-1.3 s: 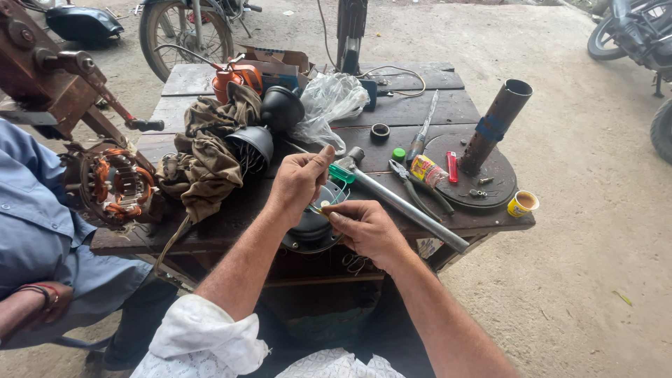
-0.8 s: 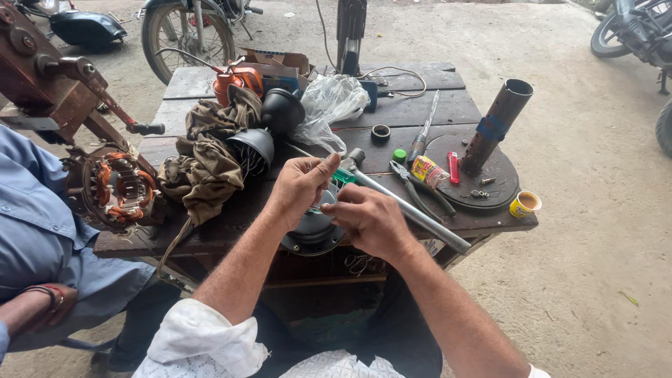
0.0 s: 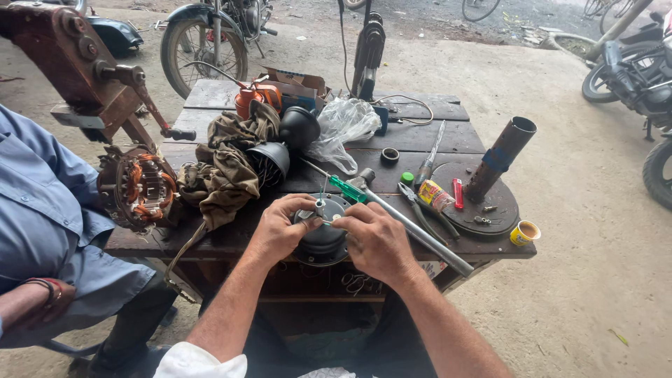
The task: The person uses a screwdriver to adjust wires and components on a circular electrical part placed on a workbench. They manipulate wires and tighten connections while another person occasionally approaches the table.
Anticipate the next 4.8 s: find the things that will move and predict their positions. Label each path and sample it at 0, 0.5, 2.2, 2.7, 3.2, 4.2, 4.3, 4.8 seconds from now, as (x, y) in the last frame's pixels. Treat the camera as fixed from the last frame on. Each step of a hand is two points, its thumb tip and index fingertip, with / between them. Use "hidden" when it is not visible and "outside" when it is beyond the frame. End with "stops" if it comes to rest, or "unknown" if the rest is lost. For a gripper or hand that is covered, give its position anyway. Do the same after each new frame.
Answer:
left hand: (322, 223)/(319, 210) (313, 224)/(319, 208) (323, 222)/(315, 223) (321, 233)/(314, 233) (322, 242)/(316, 237) (334, 206)/(335, 200) (332, 204)/(333, 199) (331, 201)/(327, 195)

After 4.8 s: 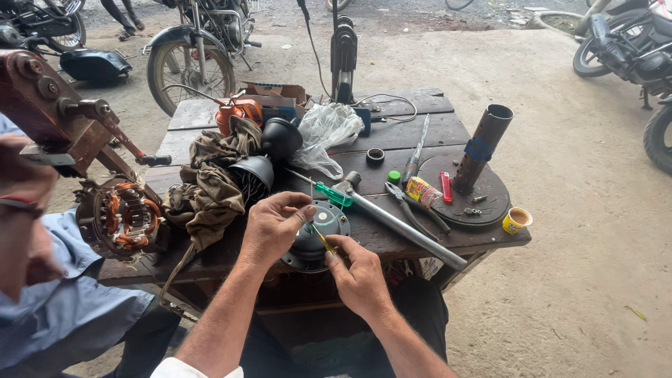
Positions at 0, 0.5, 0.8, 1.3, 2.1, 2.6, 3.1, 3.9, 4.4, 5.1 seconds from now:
right hand: (328, 255)/(325, 241) (330, 260)/(326, 245) (328, 258)/(324, 245) (325, 252)/(319, 240) (332, 246)/(321, 230) (326, 243)/(320, 231) (324, 247)/(323, 231) (330, 239)/(324, 236) (329, 243)/(322, 242) (333, 246)/(327, 244)

